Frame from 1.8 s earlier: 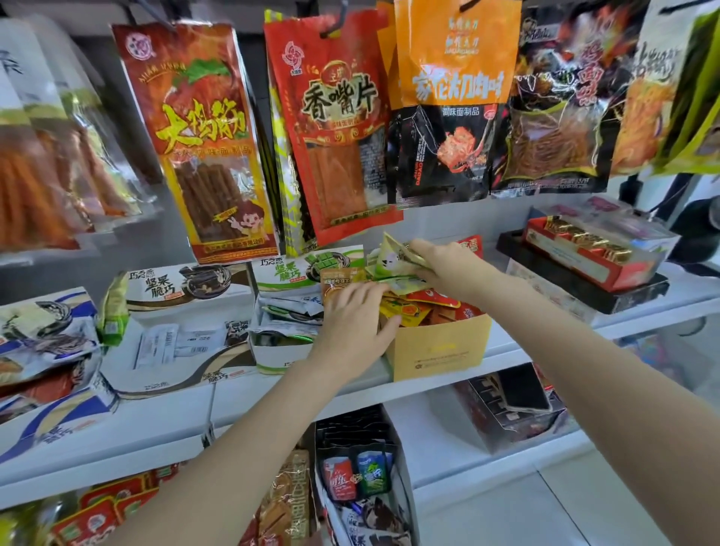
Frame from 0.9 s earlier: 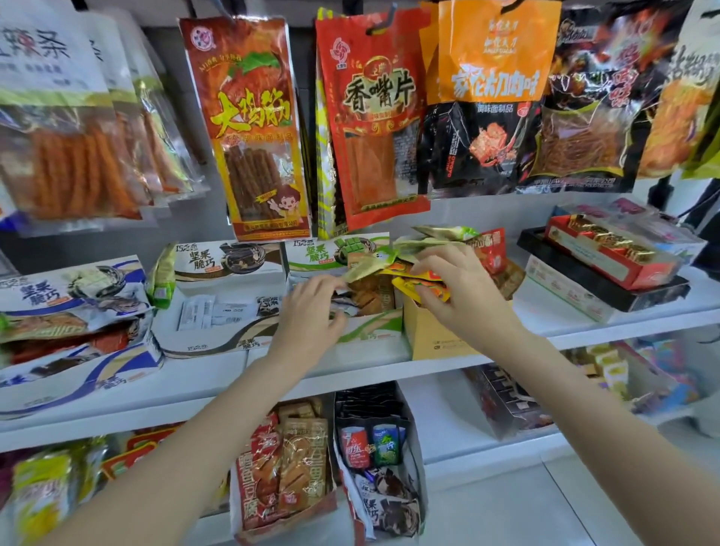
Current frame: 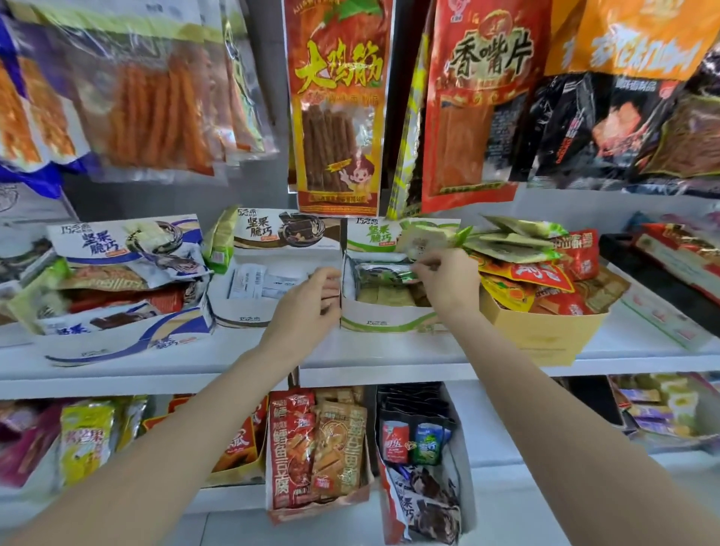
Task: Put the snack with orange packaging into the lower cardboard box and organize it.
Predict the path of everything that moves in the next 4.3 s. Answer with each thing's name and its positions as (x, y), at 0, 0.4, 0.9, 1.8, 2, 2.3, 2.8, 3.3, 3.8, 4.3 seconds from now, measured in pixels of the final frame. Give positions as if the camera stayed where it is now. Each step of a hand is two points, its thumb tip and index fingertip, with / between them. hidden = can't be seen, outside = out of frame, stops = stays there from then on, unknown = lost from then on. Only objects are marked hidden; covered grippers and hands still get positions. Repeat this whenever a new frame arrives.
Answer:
stack of light green snack packets: (515, 241) (515, 241) (515, 241) (515, 241) (515, 241) (515, 241) (502, 251) (499, 248) (496, 253) (506, 247)
light green snack packet: (432, 236) (432, 236) (432, 236) (443, 245) (505, 258) (604, 203) (515, 235) hidden hidden hidden
light green snack packet: (386, 294) (386, 294) (378, 284) (396, 218) (496, 206) (608, 188) (529, 228) hidden hidden hidden
orange-red snack packets with yellow edges: (520, 280) (520, 280) (520, 280) (520, 280) (520, 280) (520, 280) (520, 280) (539, 276) (465, 287) (313, 423)
green and white chocolate packets: (386, 271) (396, 260) (375, 280) stops
left hand: (337, 300)/(340, 273) (374, 284)/(381, 268) (354, 288)/(369, 277) (382, 232)/(381, 233) (449, 233)/(459, 219) (514, 276)/(500, 217) (520, 303)/(475, 264) (501, 272)/(486, 261) (390, 318)/(414, 273) (273, 479)/(275, 408)
right hand: (418, 261)/(415, 263) (411, 266)/(408, 237) (411, 290)/(384, 270) (451, 236)/(461, 240) (521, 232)/(534, 239) (627, 206)/(648, 168) (553, 257)/(527, 214) (572, 257)/(516, 234) (537, 256)/(522, 252) (321, 412)/(318, 395)

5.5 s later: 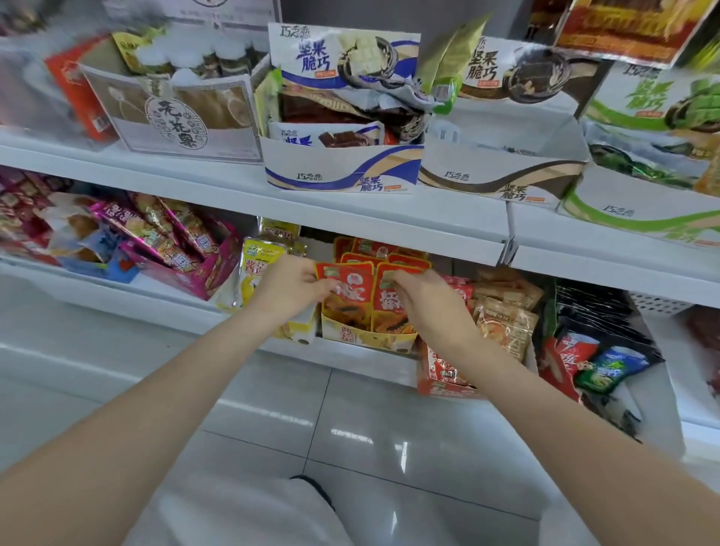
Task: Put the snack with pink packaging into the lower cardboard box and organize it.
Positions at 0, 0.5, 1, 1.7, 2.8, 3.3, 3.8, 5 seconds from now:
orange-red snack packets with yellow edges: (369, 295) (377, 298) (383, 310) (386, 301) stops
bunch of red fish tofu packets: outside outside outside outside outside outside outside (478, 315)
left hand: (337, 284)/(337, 282) (348, 283)/(336, 283) (358, 299)/(350, 267) outside outside outside outside (451, 272)/(448, 269)
right hand: (396, 282)/(385, 270) (406, 308)/(409, 282) (473, 318)/(456, 268) outside outside outside outside (561, 328)/(563, 314)

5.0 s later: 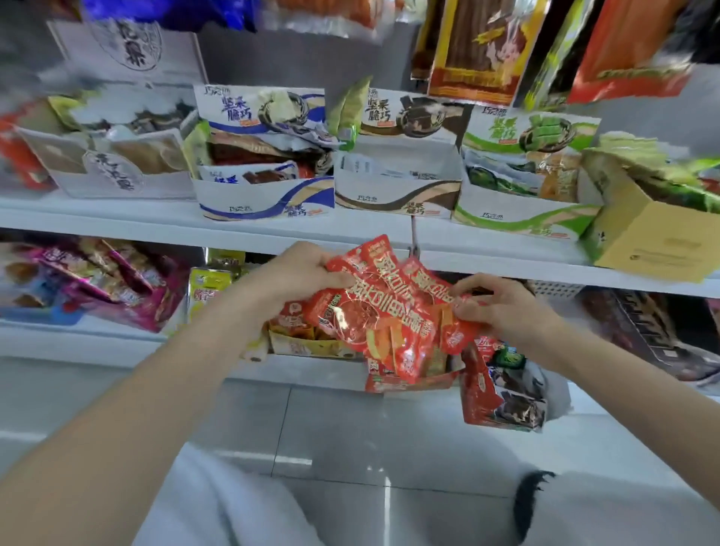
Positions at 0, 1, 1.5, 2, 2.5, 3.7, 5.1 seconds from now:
bunch of red fish tofu packets: (388, 310) (314, 365) (348, 353) (323, 360) (388, 344) (388, 338) (386, 330)
red cardboard box of tofu snacks: (414, 369) (414, 369) (414, 369) (414, 369) (414, 369) (411, 333) (406, 343)
left hand: (358, 276)/(359, 275) (320, 339)/(309, 348) (347, 321)/(354, 325) (330, 322)/(346, 325) (389, 298)/(397, 295) (369, 374)/(380, 350) (404, 390)/(420, 331)
right hand: (452, 312)/(449, 300) (397, 351)/(394, 345) (381, 345)/(374, 339) (408, 328)/(404, 298) (392, 347)/(387, 326) (441, 303)/(441, 283) (430, 319)/(426, 284)

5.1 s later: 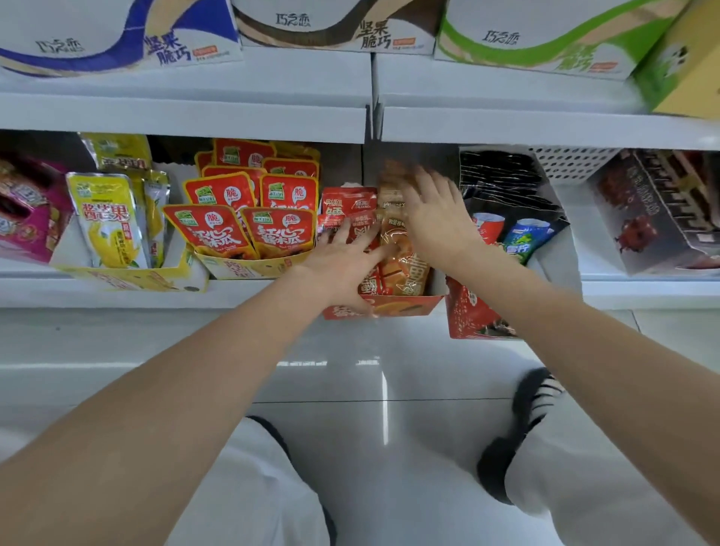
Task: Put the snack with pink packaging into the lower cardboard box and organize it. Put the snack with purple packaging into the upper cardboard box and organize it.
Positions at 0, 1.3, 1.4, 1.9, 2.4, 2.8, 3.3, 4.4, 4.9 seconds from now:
pair of red fish tofu packets: hidden outside outside outside outside hidden (534, 231) (369, 247) (351, 241)
red cardboard box of tofu snacks: (380, 253) (401, 248) (401, 248) (401, 248) (401, 248) (401, 248) (401, 248) (383, 229) (380, 229)
left hand: (379, 310)/(397, 236) (673, 32)/outside outside outside outside outside (381, 201)/(402, 188) (317, 294)/(329, 266) (307, 294)/(327, 251)
right hand: (409, 219)/(403, 172) outside outside outside outside unknown

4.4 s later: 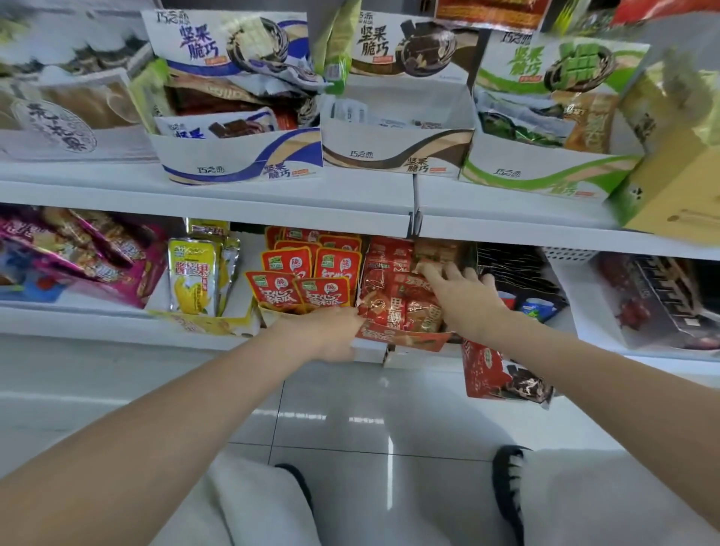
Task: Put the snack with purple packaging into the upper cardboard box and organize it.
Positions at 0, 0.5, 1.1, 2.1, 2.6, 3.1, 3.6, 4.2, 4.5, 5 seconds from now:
stack of light green snack packets: (689, 84) (689, 84) (689, 84) (689, 84) (689, 84) (689, 84) (708, 117) (660, 101) (686, 77) outside
pair of red fish tofu packets: (399, 311) (383, 304) (383, 276) (387, 274) (390, 280) (406, 298) stops
left hand: (357, 348)/(366, 325) (348, 347)/(365, 312) (347, 343)/(364, 315) (349, 342)/(361, 319) (361, 331)/(364, 325) (607, 167)/(614, 167) outside (716, 74)/(690, 55) outside outside
right hand: (450, 309)/(425, 268) (387, 284)/(369, 238) (404, 287)/(408, 249) (414, 292)/(423, 263) (418, 317)/(415, 308) outside outside outside (700, 177)/(707, 123) outside

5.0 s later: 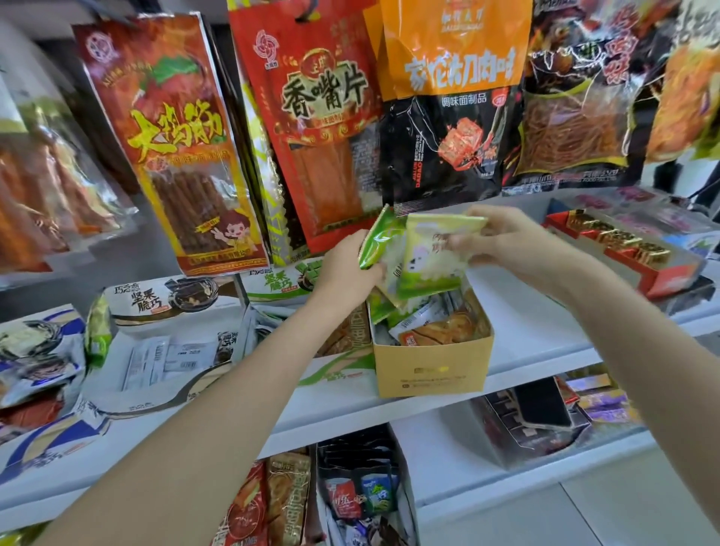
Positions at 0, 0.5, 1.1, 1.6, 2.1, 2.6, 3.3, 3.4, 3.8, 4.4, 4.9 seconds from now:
stack of light green snack packets: (407, 257) (402, 277) (398, 270) (413, 289) (398, 285) (398, 285) (398, 285) (398, 285) (398, 285) (402, 273) (422, 281)
orange-brown tofu snack packet: (441, 330) (441, 330) (428, 290) (453, 256) (194, 539) (257, 516) (281, 496) (283, 496) (290, 498) stops
red cardboard box of tofu snacks: (268, 501) (268, 501) (268, 501) (268, 501) (268, 501) (271, 495) (278, 490) (279, 489) (285, 495) stops
left hand: (385, 258)/(382, 246) (388, 263)/(380, 240) (388, 263)/(387, 238) (405, 302)/(391, 252) (200, 489)/(225, 476) outside/(257, 536) outside/(240, 537) outside/(236, 537) (291, 451)/(310, 437) (452, 326)/(436, 303) (405, 285)/(404, 280)
right hand: (446, 243)/(450, 237) (430, 290)/(435, 259) (435, 267)/(434, 254) (492, 224)/(485, 221) (317, 385)/(309, 355) (271, 496)/(263, 476) (283, 514)/(272, 428) (297, 534)/(295, 448) (432, 428)/(435, 383) (436, 313)/(424, 287) (472, 299)/(446, 268)

